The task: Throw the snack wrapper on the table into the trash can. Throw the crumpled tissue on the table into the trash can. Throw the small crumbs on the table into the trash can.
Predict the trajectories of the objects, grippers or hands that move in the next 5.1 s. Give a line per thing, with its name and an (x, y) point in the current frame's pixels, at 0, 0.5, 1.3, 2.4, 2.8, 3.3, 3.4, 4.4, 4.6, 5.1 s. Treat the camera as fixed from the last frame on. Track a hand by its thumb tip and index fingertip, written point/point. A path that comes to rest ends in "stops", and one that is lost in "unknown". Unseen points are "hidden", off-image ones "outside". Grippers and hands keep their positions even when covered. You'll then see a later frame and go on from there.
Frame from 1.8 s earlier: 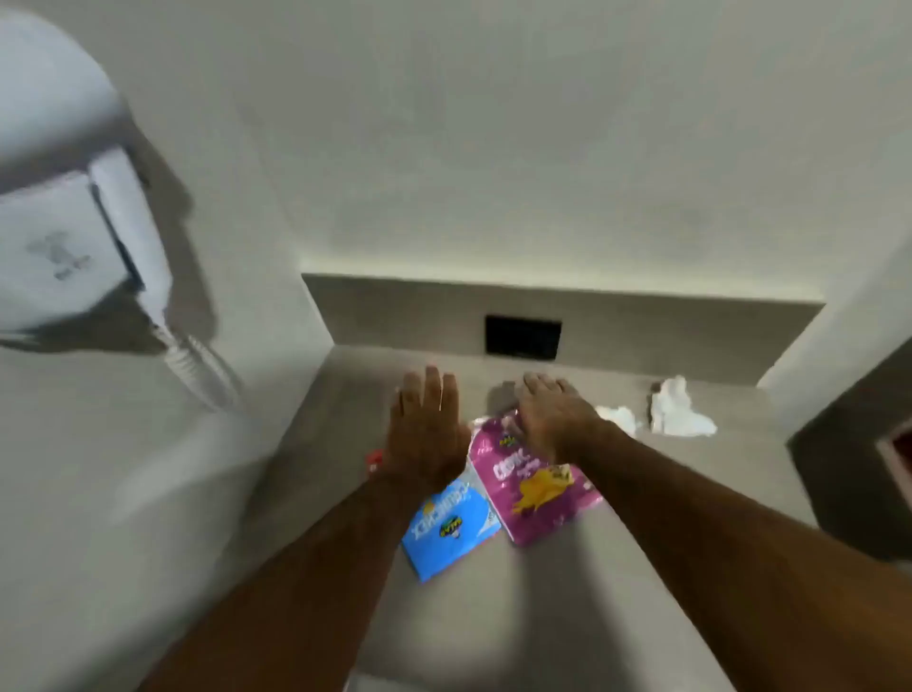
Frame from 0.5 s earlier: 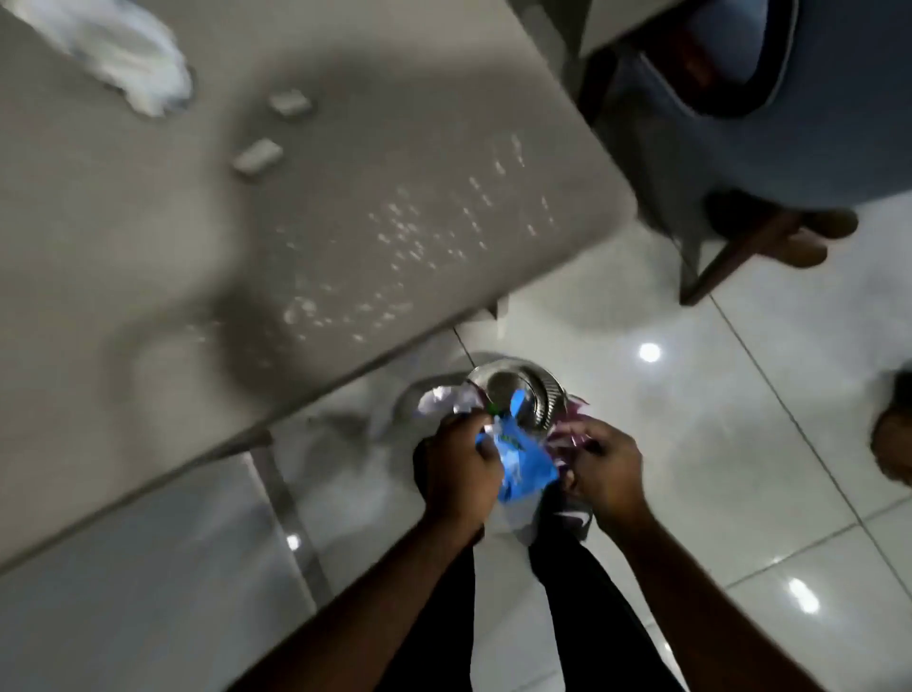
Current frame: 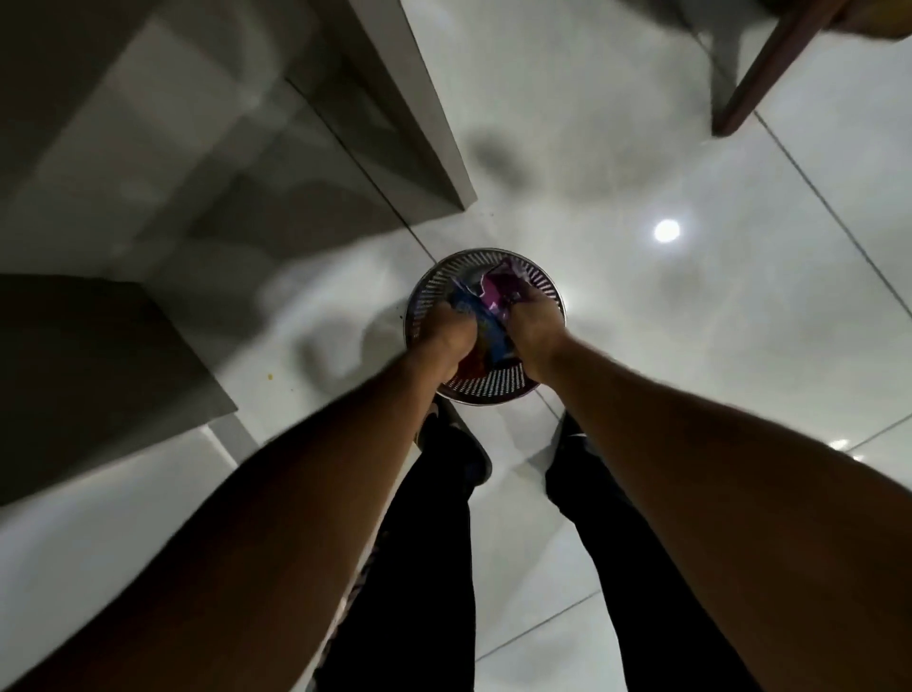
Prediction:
magenta snack wrapper: (502, 290) hidden hidden hidden hidden hidden hidden (448, 313) stops
large crumpled white tissue: outside outside outside (484, 334) (483, 328) hidden hidden (470, 347) stops
small crumpled white tissue: hidden hidden hidden (592, 283) (524, 319) hidden hidden hidden hidden hidden
left hand: (469, 321)/(467, 318) (470, 284)/(483, 196) unknown
right hand: (509, 315)/(497, 292) (650, 257)/(618, 259) unknown

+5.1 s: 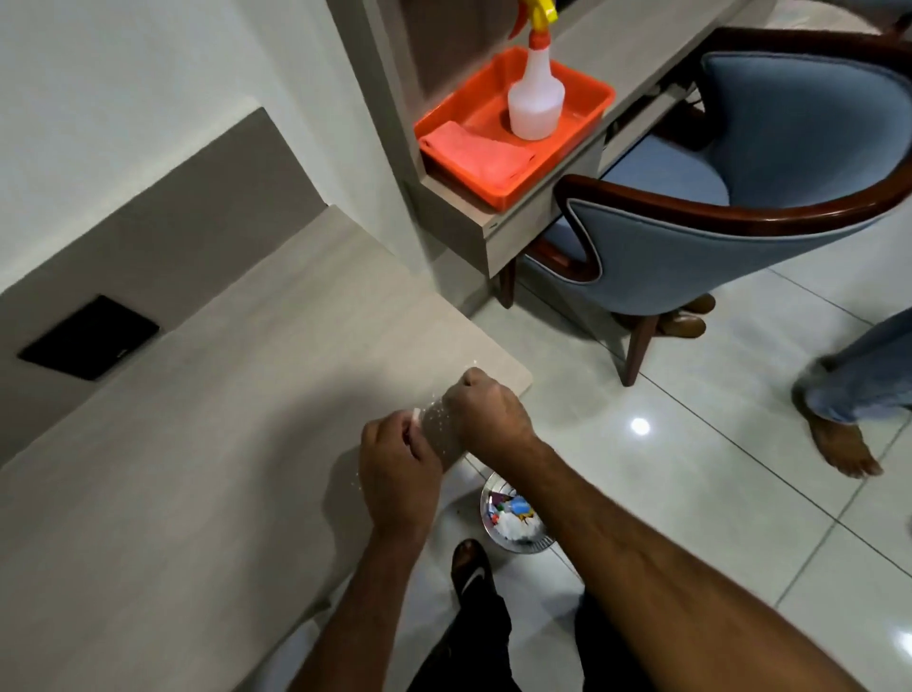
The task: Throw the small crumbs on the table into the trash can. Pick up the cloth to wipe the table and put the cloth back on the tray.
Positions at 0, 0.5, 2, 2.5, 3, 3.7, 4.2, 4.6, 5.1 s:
coral pink cloth: (477, 154) (477, 154) (477, 154) (461, 124) (442, 89) (615, 540) (574, 522) (597, 523) (486, 364)
metal mesh trash can: (517, 512) (517, 512) (517, 512) (517, 512) (517, 512) (517, 512) (522, 494) (512, 503) (512, 513)
left hand: (412, 432)/(414, 419) (524, 506)/(523, 501) (420, 271)/(370, 246) (426, 276)/(371, 250) (422, 274)/(367, 251) (558, 547)/(545, 514) (517, 542)/(522, 534) (508, 542)/(522, 536) (496, 530)/(515, 534)
right hand: (465, 416)/(459, 403) (567, 498)/(567, 495) (487, 180)/(493, 133) unknown

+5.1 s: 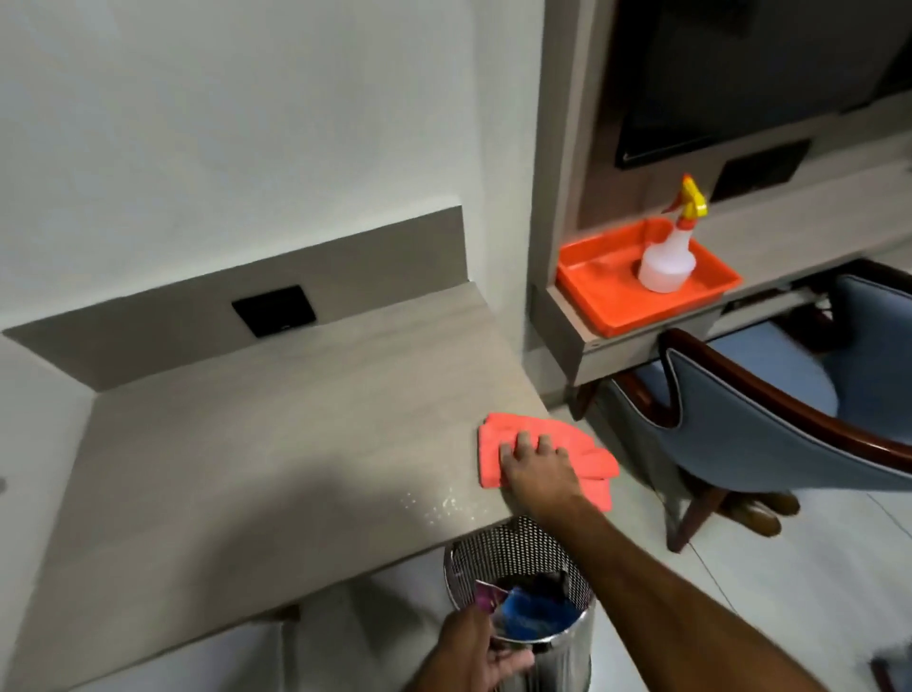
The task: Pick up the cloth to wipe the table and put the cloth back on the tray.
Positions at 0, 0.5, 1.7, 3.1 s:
coral pink cloth: (549, 454) (461, 488) (551, 624) (661, 280)
metal mesh trash can: (520, 599) (477, 620) (527, 636) hidden
left hand: (504, 602)/(517, 617) (460, 621)/(477, 640) (497, 675)/(505, 667) (640, 223)/(664, 220)
right hand: (513, 468)/(510, 435) (462, 498)/(465, 463) (563, 642)/(559, 612) (672, 314)/(685, 307)

